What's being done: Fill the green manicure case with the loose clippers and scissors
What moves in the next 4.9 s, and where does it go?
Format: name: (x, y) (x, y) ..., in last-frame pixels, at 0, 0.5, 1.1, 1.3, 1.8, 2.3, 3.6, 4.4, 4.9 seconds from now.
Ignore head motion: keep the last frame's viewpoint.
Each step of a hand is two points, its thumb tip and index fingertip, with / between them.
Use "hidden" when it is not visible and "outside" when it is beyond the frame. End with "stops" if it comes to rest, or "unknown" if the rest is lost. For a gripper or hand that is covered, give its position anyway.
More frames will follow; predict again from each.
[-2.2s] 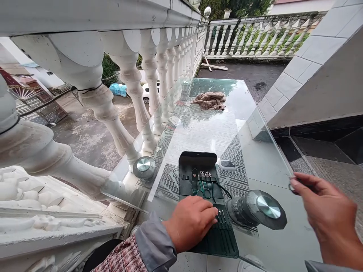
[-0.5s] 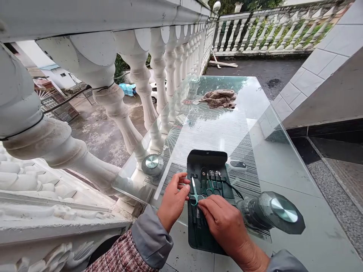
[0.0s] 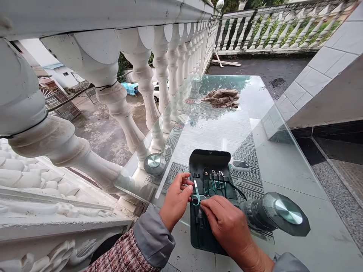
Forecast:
small green scissors with wide blades: (198, 196) (197, 194) (196, 190) (196, 189) (196, 186) (197, 187) (196, 179) stops
left hand: (190, 188)/(191, 176) (191, 188)/(192, 176) (188, 188)/(192, 176) (189, 191)/(193, 178) (187, 196)/(197, 182) (191, 193)/(199, 180) (200, 194)/(203, 177) (199, 189)/(201, 172) (199, 189)/(202, 171)
right hand: (207, 204)/(202, 208) (206, 202)/(202, 208) (202, 197)/(203, 204) (200, 194)/(203, 201) (207, 189)/(207, 187) (212, 191)/(208, 187) (241, 172)/(235, 165) (243, 187)/(249, 195) (259, 180)/(270, 179)

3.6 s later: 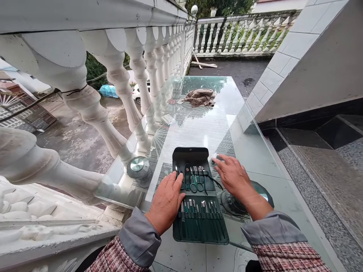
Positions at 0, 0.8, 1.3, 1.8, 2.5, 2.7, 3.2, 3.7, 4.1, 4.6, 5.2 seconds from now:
green tweezers: hidden hidden (238, 170) (232, 175) (221, 187) (189, 202) (184, 207) (182, 189) (179, 184) stops
left hand: (182, 193)/(184, 176) (180, 188)/(182, 171) (181, 187)/(182, 170) (174, 183)/(174, 167) (187, 193)/(186, 184) (191, 193)/(187, 194) (182, 191)/(174, 198) (171, 183)/(173, 189) (178, 194)/(178, 196) stops
right hand: (218, 166)/(213, 160) (219, 180)/(225, 187) (233, 171)/(242, 169) unknown

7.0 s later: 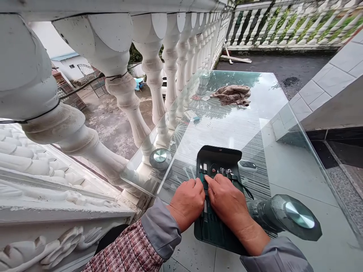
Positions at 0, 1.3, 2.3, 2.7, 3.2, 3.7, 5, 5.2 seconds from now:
left hand: (200, 192)/(201, 188) (206, 189)/(210, 182) (202, 183)/(211, 170) (199, 182)/(208, 168) (197, 184)/(206, 169) (195, 185)/(203, 170) (197, 182)/(206, 169) (197, 181)/(205, 170)
right hand: (211, 184)/(205, 178) (249, 197)/(242, 185) (249, 195)/(244, 183) (252, 196)/(250, 180) (248, 198)/(243, 181) (248, 194)/(245, 178) (251, 194)/(246, 186) (251, 194)/(247, 185)

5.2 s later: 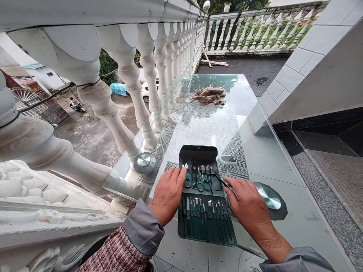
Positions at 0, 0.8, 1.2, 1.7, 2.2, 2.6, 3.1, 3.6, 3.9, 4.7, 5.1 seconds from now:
green manicure case: (204, 194) (204, 194) (204, 194) (204, 194) (204, 194) (204, 194) (218, 199) (239, 206) (236, 203) (236, 205) (233, 205)
dark green cuticle nipper: (219, 179) (219, 179) (219, 179) (219, 179) (219, 179) (219, 179) (219, 179) (249, 188) stops
left hand: (178, 182)/(185, 170) (178, 183)/(185, 171) (181, 182)/(187, 173) (188, 186)/(193, 176) (226, 262)/(225, 217) (215, 253)/(224, 221) (221, 244)/(237, 233) outside outside (226, 216)/(225, 184) (223, 213)/(221, 182)
right hand: (226, 187)/(223, 179) (226, 181)/(225, 175) (256, 175)/(252, 180) (256, 176)/(250, 186) (257, 184)/(249, 194) (279, 203)/(263, 210) (328, 218)/(301, 218) (286, 207)/(272, 198) (275, 201)/(267, 196) (259, 193)/(252, 189) (258, 194)/(249, 188)

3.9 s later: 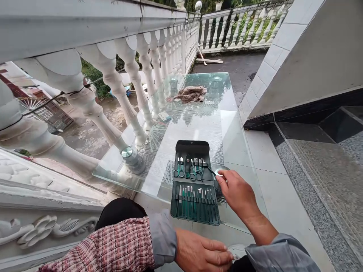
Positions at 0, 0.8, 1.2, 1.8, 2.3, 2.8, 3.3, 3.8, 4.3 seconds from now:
dark green cuticle nipper: (210, 170) (207, 169) (206, 168) (205, 173) (226, 163) (224, 160) stops
small nail clipper: (201, 164) (201, 164) (201, 164) (201, 164) (201, 164) (201, 164) (199, 161) (199, 155) (221, 157)
left hand: outside (184, 190)/(184, 166) (182, 189)/(182, 165) (182, 180)/(182, 164) (182, 181)/(181, 165) stops
right hand: (219, 176)/(217, 174) (210, 172)/(208, 170) (210, 173)/(206, 170) (216, 181)/(211, 179) (236, 170)/(232, 167) (200, 169)/(206, 174) (200, 160)/(200, 161) (197, 153)/(196, 152) (221, 157)/(221, 158)

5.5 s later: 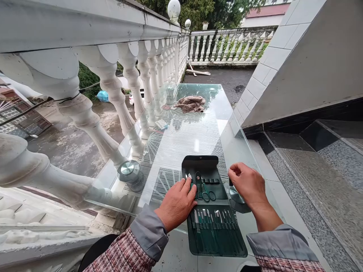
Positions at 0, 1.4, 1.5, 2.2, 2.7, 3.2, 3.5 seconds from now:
small green scissors with thin blades: (208, 193) (207, 193) (208, 194) (233, 190) (233, 181) (236, 182) (239, 182)
small nail clipper: (230, 177) (240, 175) stops
right hand: (232, 170)/(231, 172) (215, 196)/(210, 196) (218, 200)/(213, 200) (237, 193)/(236, 194) (235, 183)/(231, 181) (226, 182)/(223, 179) (209, 191)/(208, 193)

